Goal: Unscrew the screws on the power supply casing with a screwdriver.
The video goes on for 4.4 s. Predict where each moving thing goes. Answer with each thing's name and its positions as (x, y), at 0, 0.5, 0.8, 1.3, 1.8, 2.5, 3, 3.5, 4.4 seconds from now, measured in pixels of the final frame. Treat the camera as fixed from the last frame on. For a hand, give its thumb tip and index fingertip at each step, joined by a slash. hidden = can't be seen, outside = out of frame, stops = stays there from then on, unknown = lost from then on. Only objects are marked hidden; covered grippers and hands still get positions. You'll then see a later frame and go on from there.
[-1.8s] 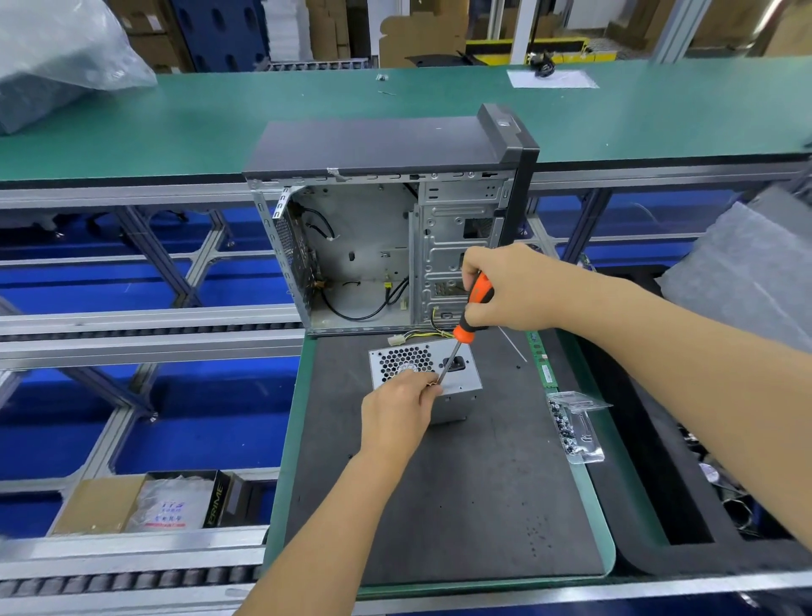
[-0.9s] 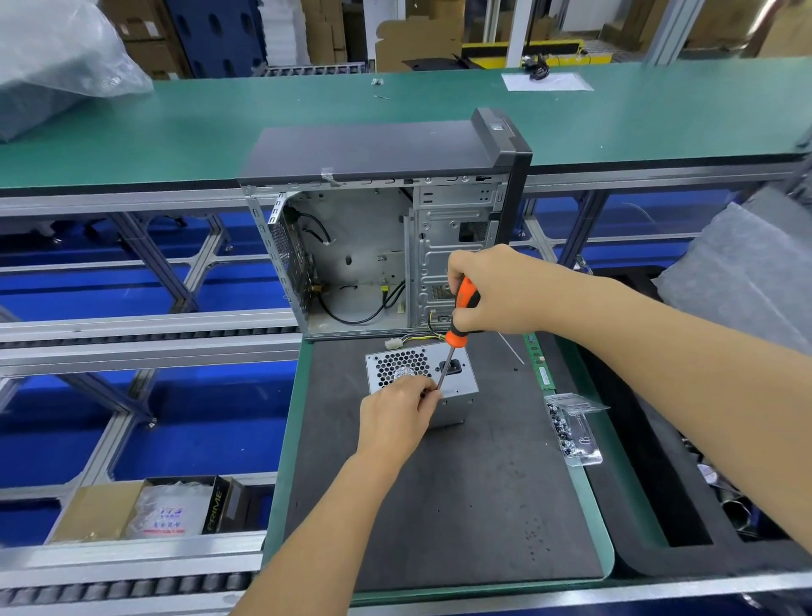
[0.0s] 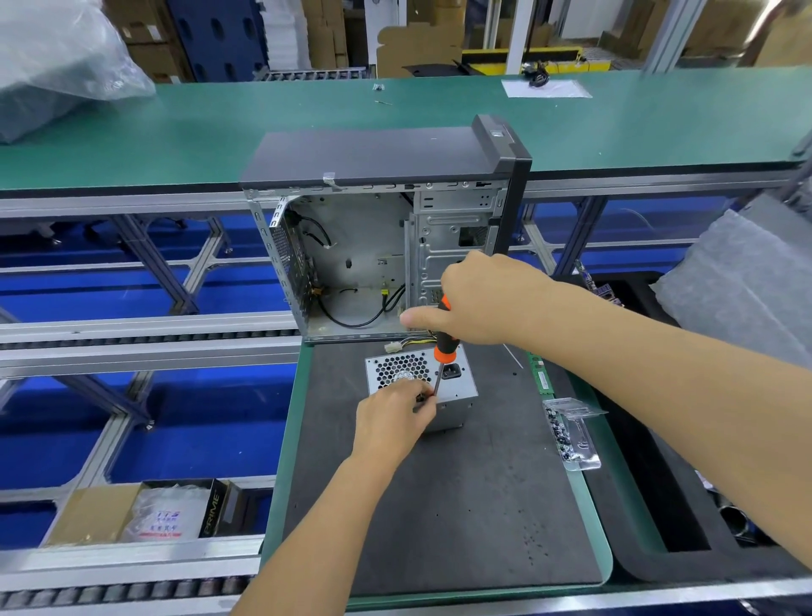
left hand: (431, 393)/(428, 390) (429, 410)/(388, 354) (427, 406)/(386, 347) stops
right hand: (399, 311)/(476, 309) (426, 340)/(433, 318) (414, 319)/(434, 303) (410, 343)/(409, 320) (413, 345)/(428, 313) (420, 322)/(427, 307) (404, 329)/(443, 299) (430, 316)/(428, 301) (409, 326)/(454, 293)

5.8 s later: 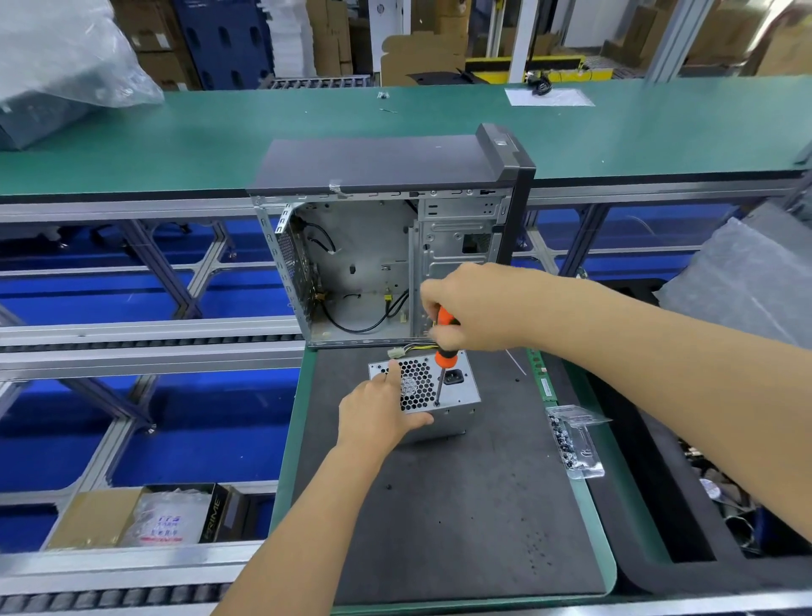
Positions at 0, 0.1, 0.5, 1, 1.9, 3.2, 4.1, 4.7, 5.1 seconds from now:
orange and black screwdriver: (447, 354) (443, 353) (446, 357) (454, 353) (448, 356) (451, 350) (455, 350) (474, 335) (485, 336)
left hand: (429, 410)/(387, 352) (430, 410)/(388, 352) (430, 411)/(388, 354) (429, 411)/(389, 356) (442, 410)/(410, 358) (440, 402)/(433, 389) (439, 402)/(434, 406) (437, 389)/(426, 400) (423, 401)/(419, 406)
right hand: (427, 324)/(441, 311) (431, 344)/(425, 313) (422, 340)/(436, 305) (423, 334)/(455, 303) (453, 337)/(415, 314) (450, 332)/(437, 313) (445, 338)/(441, 321) (468, 325)/(461, 313) (479, 322)/(476, 309)

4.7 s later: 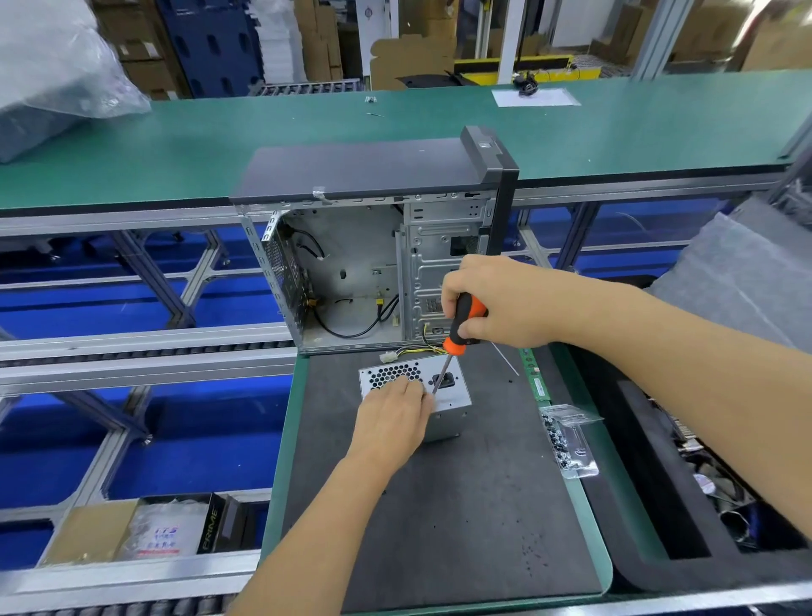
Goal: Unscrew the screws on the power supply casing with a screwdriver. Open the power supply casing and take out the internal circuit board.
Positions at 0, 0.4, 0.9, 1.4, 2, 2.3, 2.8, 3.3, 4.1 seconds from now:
orange and black screwdriver: (457, 340) (467, 340) (474, 340) (470, 336) (499, 413) (503, 438) (503, 447) (481, 409) (481, 409)
gray metal power supply: (419, 396) (419, 396) (419, 396) (419, 396) (419, 396) (419, 396) (419, 396) (415, 395) (428, 432)
left hand: (427, 393)/(417, 405) (414, 406)/(410, 411) (394, 404)/(403, 399) (376, 380)/(374, 406) (349, 471)/(365, 452) (352, 521)/(373, 476) (372, 482)/(377, 459) (355, 367)/(369, 380) (390, 452)/(377, 420)
right hand: (454, 329)/(446, 318) (466, 325)/(462, 313) (471, 324)/(470, 311) (478, 321)/(492, 312) (515, 424)/(521, 433) (510, 451)/(522, 458) (507, 464)/(529, 466) (476, 344)/(446, 357) (471, 451)/(475, 422)

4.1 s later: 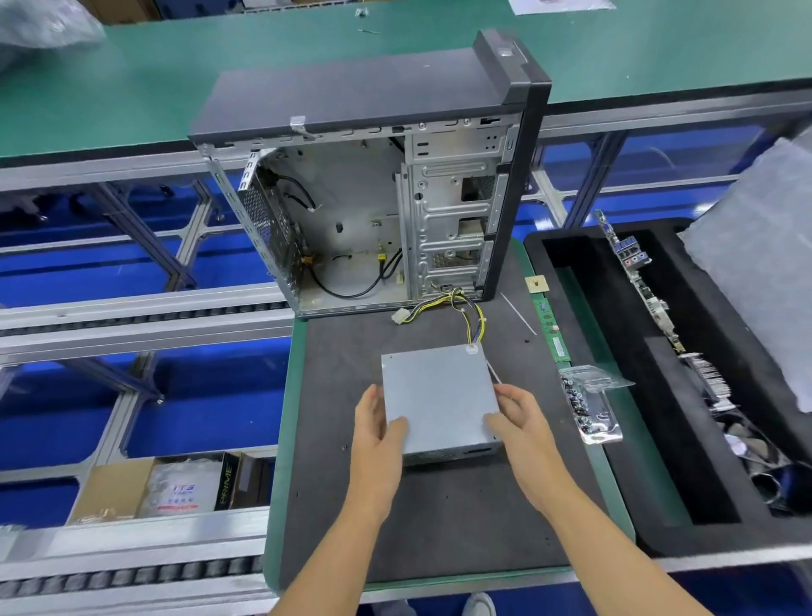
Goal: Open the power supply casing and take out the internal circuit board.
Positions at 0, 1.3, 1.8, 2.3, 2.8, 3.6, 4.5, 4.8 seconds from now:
left hand: (398, 423)/(383, 389) (421, 387)/(394, 390) (435, 386)/(408, 401) (433, 384)/(398, 396) (427, 378)/(395, 393) (416, 462)/(396, 380) (415, 478)/(378, 354) (414, 475)/(395, 351)
right hand: (486, 420)/(490, 390) (459, 382)/(487, 396) (450, 385)/(467, 406) (450, 378)/(477, 395) (457, 368)/(488, 383) (431, 460)/(405, 345) (443, 457)/(404, 363) (446, 455)/(406, 366)

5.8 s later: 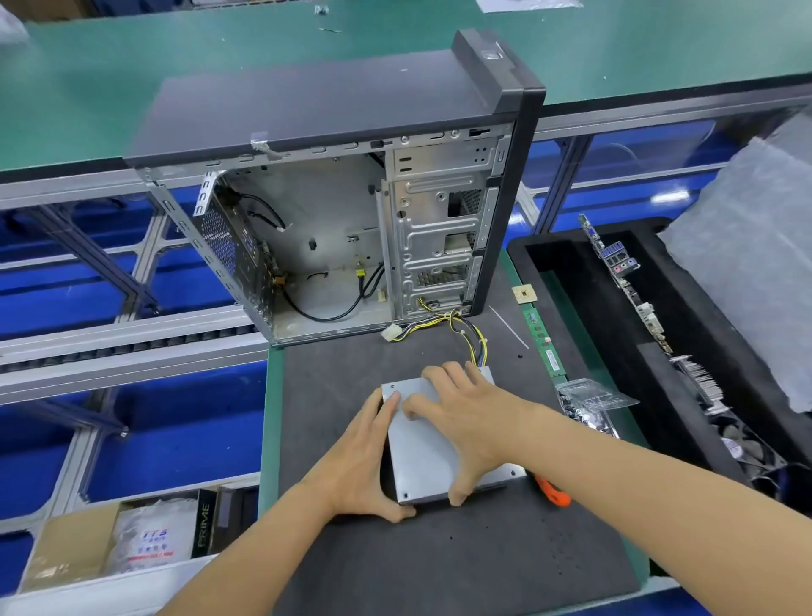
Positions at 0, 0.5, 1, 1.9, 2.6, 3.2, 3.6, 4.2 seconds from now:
left hand: (419, 515)/(392, 386) (495, 493)/(481, 365) (489, 497)/(481, 388) (486, 484)/(484, 384) (494, 458)/(472, 379) (495, 461)/(470, 382) (492, 457)/(468, 381) (437, 371)/(407, 368)
right hand: (456, 493)/(409, 400) (481, 488)/(509, 403) (479, 487)/(498, 436) (447, 498)/(505, 474) (474, 464)/(510, 442) (469, 468)/(504, 438) (467, 468)/(497, 434) (483, 449)/(469, 441)

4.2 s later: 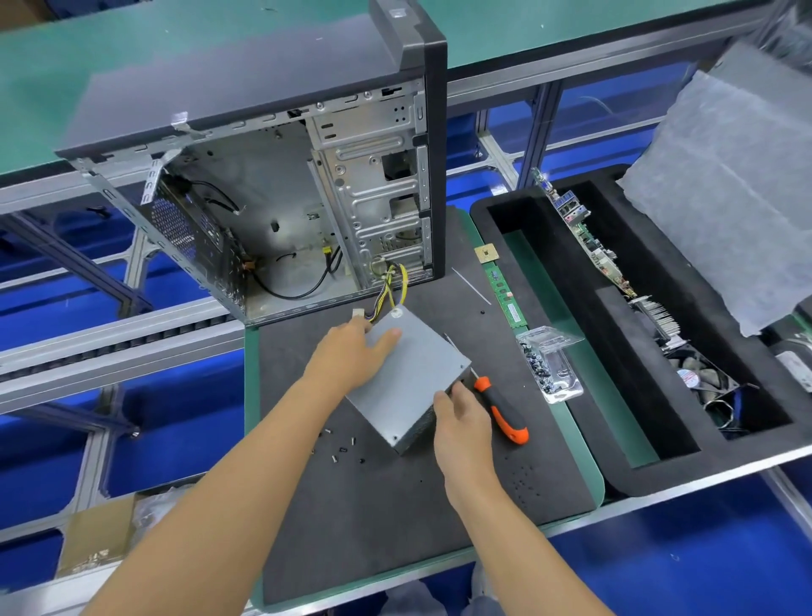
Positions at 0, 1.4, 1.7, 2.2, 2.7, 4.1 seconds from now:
orange and black screwdriver: (485, 387) (494, 380) (517, 408) (520, 413) (534, 387) (449, 319)
left hand: (394, 330)/(370, 332) (414, 433)/(458, 336) (414, 432)/(455, 334) (417, 432)/(455, 338) (420, 434)/(456, 340) (340, 338)/(369, 367)
right hand: (438, 396)/(425, 389) (494, 395)/(505, 391) (524, 426)/(518, 407) (530, 430)/(519, 411) (549, 409)/(537, 378) (422, 307)/(445, 302)

